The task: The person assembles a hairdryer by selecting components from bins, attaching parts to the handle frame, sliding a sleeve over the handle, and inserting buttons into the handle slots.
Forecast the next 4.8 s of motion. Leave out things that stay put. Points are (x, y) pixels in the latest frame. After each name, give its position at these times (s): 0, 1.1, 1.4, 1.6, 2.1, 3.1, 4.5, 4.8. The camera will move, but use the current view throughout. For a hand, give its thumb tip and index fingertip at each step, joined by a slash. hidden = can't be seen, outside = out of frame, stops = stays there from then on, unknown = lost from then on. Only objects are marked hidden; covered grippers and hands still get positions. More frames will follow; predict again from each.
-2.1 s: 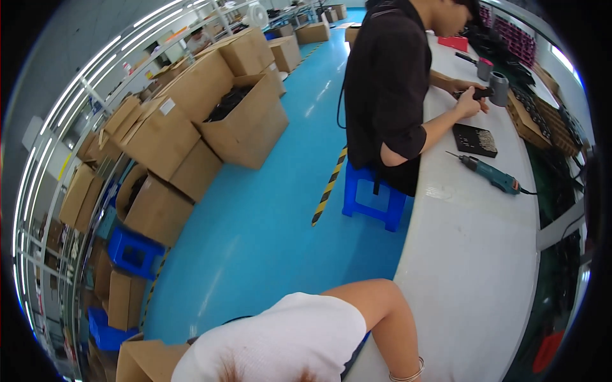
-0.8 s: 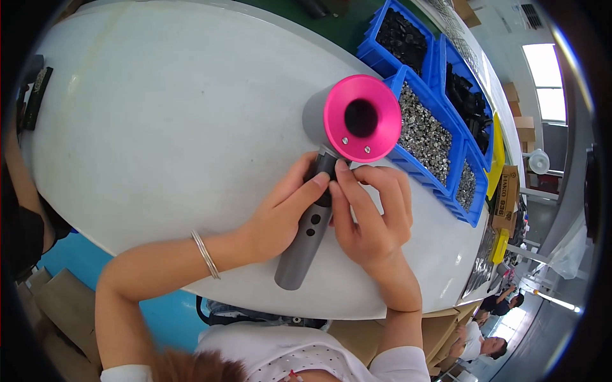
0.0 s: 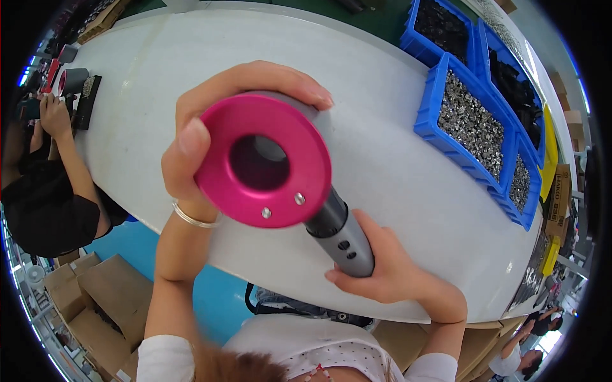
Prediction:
grey and pink hairdryer: (277, 170) (366, 141) (385, 140) (385, 137) (381, 140) (394, 137) (392, 176) (396, 180)
grey handle sleeve: (348, 246) (373, 216) (379, 208) (379, 204) (365, 203) (377, 210) (404, 224) (403, 223)
small silver button: hidden hidden hidden hidden (408, 191) hidden (404, 205) (404, 206)
left hand: (158, 129)/(297, 94) (369, 62)/(389, 99) (385, 105)/(403, 98) (384, 103)/(403, 89) (390, 119)/(415, 100) (399, 87)/(413, 88) (402, 121)/(401, 125) (398, 124)/(401, 126)
right hand: (330, 271)/(334, 222) (450, 145)/(454, 138) (456, 113)/(459, 107) (481, 103)/(481, 107) (404, 192)/(403, 177) (400, 181)/(399, 183) (438, 216)/(431, 204) (429, 217)/(430, 204)

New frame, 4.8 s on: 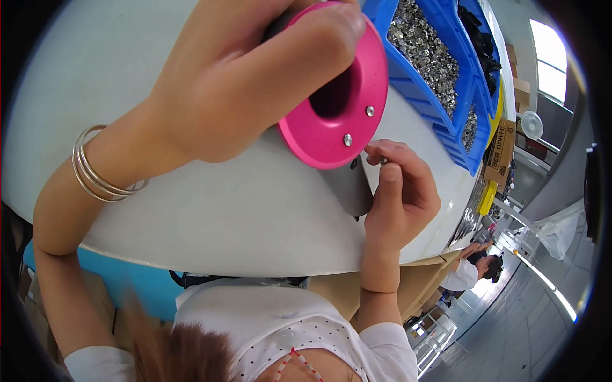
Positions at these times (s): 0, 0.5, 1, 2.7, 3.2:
grey and pink hairdryer: (337, 115) (332, 121) (327, 113) hidden (487, 218)
grey handle sleeve: (351, 185) (329, 184) (349, 188) hidden (465, 229)
left hand: (352, 21)/(347, 33) (343, 22)/(341, 35) (325, 31)/(334, 32) (221, 218)/(223, 195) (186, 238)/(181, 207)
right hand: (375, 163)/(377, 147) (346, 179)/(355, 157) (345, 163)/(344, 127) (491, 178)/(484, 166) (474, 219)/(474, 218)

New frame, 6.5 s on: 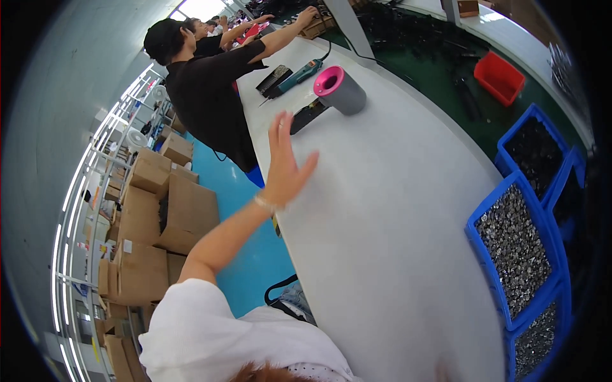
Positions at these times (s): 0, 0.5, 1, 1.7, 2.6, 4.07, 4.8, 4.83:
grey and pink hairdryer: (333, 95) (366, 142) (451, 344) (457, 333) (454, 323) (455, 330) (490, 299) (491, 294)
left hand: (314, 159)/(294, 121) (332, 174)/(328, 162) (394, 350)/(409, 347) (387, 316)/(384, 327) (391, 306)/(405, 324) (376, 317)/(408, 314) (422, 288)/(432, 279) (423, 284)/(433, 274)

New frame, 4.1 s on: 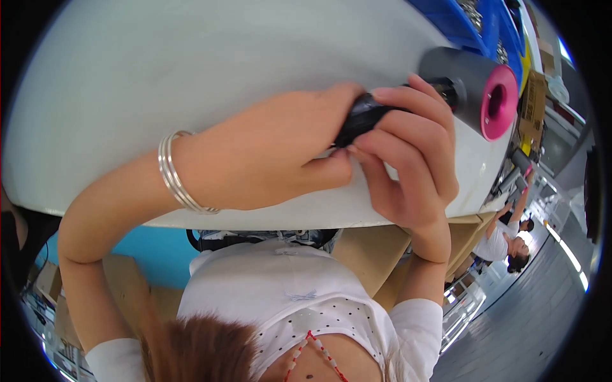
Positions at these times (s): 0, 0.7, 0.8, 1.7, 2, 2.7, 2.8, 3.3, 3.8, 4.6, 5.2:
grey and pink hairdryer: (454, 94) (408, 32) (405, 26) (420, 47) (486, 16) hidden hidden hidden outside outside outside
grey handle sleeve: hidden hidden hidden (463, 238) (459, 143) (438, 120) (432, 113) (391, 76) (382, 107) (378, 124) (350, 93)
left hand: (327, 157)/(355, 114) (339, 70)/(324, 53) (334, 64)/(319, 47) (348, 128)/(356, 86) (410, 147)/(432, 81) unknown
right hand: (354, 137)/(366, 136) (469, 214)/(478, 223) (467, 219)/(474, 226) (468, 249)/(476, 256) (444, 146)/(459, 134) outside outside (351, 85)/(389, 31) (346, 125)/(340, 79) (344, 155)/(328, 95) (322, 94)/(333, 58)

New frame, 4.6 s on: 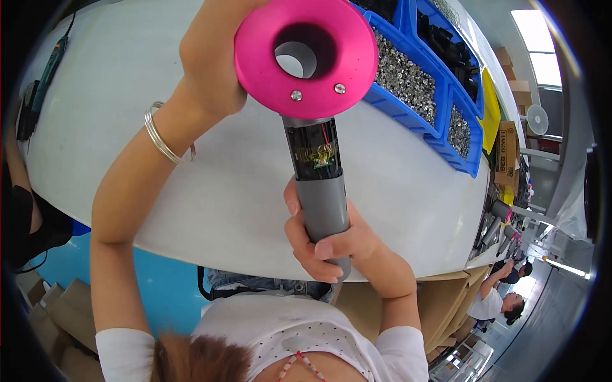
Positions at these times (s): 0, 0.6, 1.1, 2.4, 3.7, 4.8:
grey and pink hairdryer: (306, 86) (316, 80) (297, 96) (313, 71) (315, 82) (316, 73)
grey handle sleeve: (325, 220) (311, 193) (279, 191) (272, 189) (269, 201) (276, 194)
black plastic handle cover: hidden hidden hidden (405, 103) (296, 119) (294, 115)
left hand: (221, 2)/(337, 26) (279, 96)/(290, 99) (296, 136)/(306, 125) (294, 112)/(305, 104) (302, 130)/(307, 115) (298, 118)/(310, 108)
right hand: (297, 245)/(287, 198) (286, 195)/(299, 162) (417, 65)/(417, 58) (417, 103)/(423, 84) outside (322, 124)/(316, 102)

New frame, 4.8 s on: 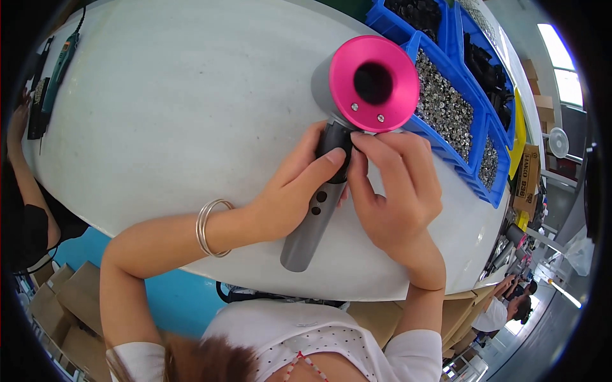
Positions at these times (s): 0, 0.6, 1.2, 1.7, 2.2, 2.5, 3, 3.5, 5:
grey and pink hairdryer: (361, 100) (342, 83) (262, 183) (280, 166) (290, 179) (292, 181) (326, 231) (337, 273) (365, 158)
grey handle sleeve: (310, 225) (312, 227) (326, 244) (325, 226) (335, 251) (329, 237) hidden hidden (336, 218)
left hand: (340, 151)/(350, 135) (324, 150)/(337, 125) (144, 129)/(292, 112) (255, 104)/(313, 114) (278, 116)/(320, 127) (279, 131)/(320, 138) (359, 303)/(381, 180) (367, 372)/(413, 239) (385, 134)/(399, 120)
right hand: (363, 157)/(362, 138) (324, 199)/(350, 138) (305, 258)/(301, 205) (306, 241)/(306, 197) (309, 221)/(299, 200) (306, 250)/(307, 211) (317, 264)/(325, 225) (331, 287)/(323, 233) (399, 202)/(412, 188)

